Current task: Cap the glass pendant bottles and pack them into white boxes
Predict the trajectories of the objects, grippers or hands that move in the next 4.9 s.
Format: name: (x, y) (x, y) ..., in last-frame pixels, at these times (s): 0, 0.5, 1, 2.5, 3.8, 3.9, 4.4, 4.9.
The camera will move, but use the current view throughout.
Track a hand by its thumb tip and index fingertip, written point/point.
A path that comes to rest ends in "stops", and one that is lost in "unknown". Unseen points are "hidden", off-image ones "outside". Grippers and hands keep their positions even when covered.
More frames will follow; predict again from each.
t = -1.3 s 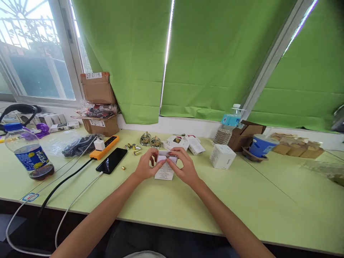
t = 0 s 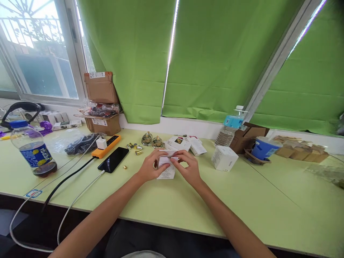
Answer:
white printed carton: (167, 166) (167, 167) (166, 168) (166, 168) (210, 156) (209, 157) (209, 157) (213, 156)
left hand: (169, 165)/(168, 155) (164, 158)/(165, 155) (165, 162)/(169, 156) (166, 164)/(171, 160) (163, 161)/(168, 159) (163, 161)/(168, 160) stops
right hand: (174, 160)/(173, 160) (174, 157)/(176, 150) (172, 162)/(168, 156) (171, 166)/(168, 156) (211, 149)/(218, 151) (213, 149)/(219, 151) (209, 152)/(215, 150) (212, 151)/(223, 146)

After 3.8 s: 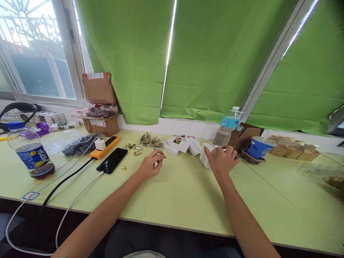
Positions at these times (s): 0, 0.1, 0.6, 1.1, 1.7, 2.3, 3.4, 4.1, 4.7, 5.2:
left hand: (162, 162)/(167, 159) (162, 161)/(167, 160) (162, 162)/(167, 161) (162, 162)/(167, 162) (161, 162)/(167, 163) (160, 163)/(166, 163) (160, 163)/(166, 163) (157, 163)/(162, 161) (138, 156)/(141, 151) (136, 156)/(140, 151)
right hand: (208, 149)/(215, 151) (210, 149)/(216, 151) (206, 152)/(212, 150) (209, 151)/(220, 146) (208, 152)/(222, 149) (211, 151)/(212, 146) (210, 152)/(213, 145) (211, 151)/(210, 146) (190, 154)/(186, 147) (161, 149)/(164, 141)

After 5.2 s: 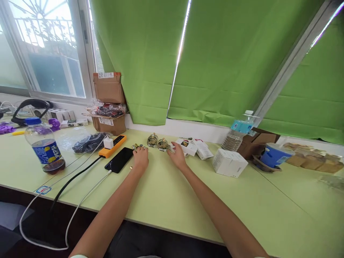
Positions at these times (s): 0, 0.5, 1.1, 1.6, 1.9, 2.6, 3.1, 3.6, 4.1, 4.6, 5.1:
round glass pendant bottle: (163, 145) (162, 145) (169, 157) (166, 160) stops
long gold bottle cap: hidden hidden (146, 155) (148, 155) (149, 155) (159, 157) stops
left hand: (144, 156)/(147, 152) (148, 156)/(148, 151) (143, 155)/(146, 155) (144, 157)/(148, 154) (148, 153)/(150, 152) (168, 156)/(169, 154) (167, 156)/(169, 155) (167, 156)/(168, 155) (167, 156)/(168, 155) (166, 156)/(167, 156) (166, 157)/(167, 158)
right hand: (169, 151)/(171, 143) (163, 147)/(167, 144) (170, 158)/(172, 154) (168, 163)/(168, 159) (168, 164)/(168, 160) (166, 166)/(165, 161) stops

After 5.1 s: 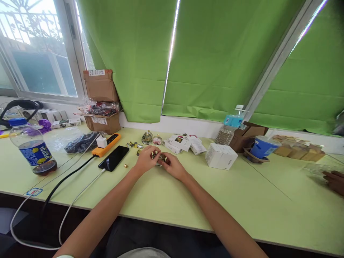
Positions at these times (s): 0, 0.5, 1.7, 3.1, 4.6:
long gold bottle cap: (153, 155) (152, 153) (149, 154) (143, 149) (150, 151)
left hand: (159, 154)/(161, 154) (160, 152)/(161, 152) (157, 153)/(162, 150) (144, 150)/(144, 145) (160, 149)/(160, 146)

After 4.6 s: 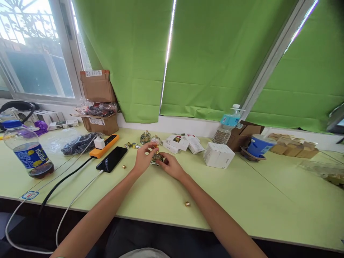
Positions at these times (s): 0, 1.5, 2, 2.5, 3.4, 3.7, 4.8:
long gold bottle cap: (148, 151) hidden (158, 152) (161, 154) (162, 153) (161, 152) (160, 148)

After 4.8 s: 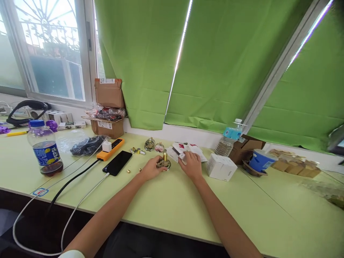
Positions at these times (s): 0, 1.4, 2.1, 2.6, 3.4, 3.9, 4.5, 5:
round glass pendant bottle: (163, 165) (160, 151) (160, 153) (161, 155) (162, 157) (162, 157) (162, 157) (165, 155)
long gold bottle cap: (165, 156) (153, 149) (161, 147) (163, 150) (166, 154) stops
white carton with picture: (183, 150) (166, 164) (162, 164) (163, 166) (165, 166) stops
left hand: (167, 169)/(165, 162) (162, 157)/(159, 150) (163, 159)/(160, 149) (164, 161)/(163, 153) (163, 162)/(164, 156) (168, 159)/(166, 154) (165, 159)/(167, 152) (167, 163)/(170, 153)
right hand: (180, 160)/(182, 154) (165, 166)/(166, 162) (165, 165)/(165, 163) (163, 168)/(166, 154) (160, 167)/(161, 157) (160, 167)/(161, 157) (160, 166)/(161, 156) (165, 167)/(163, 159)

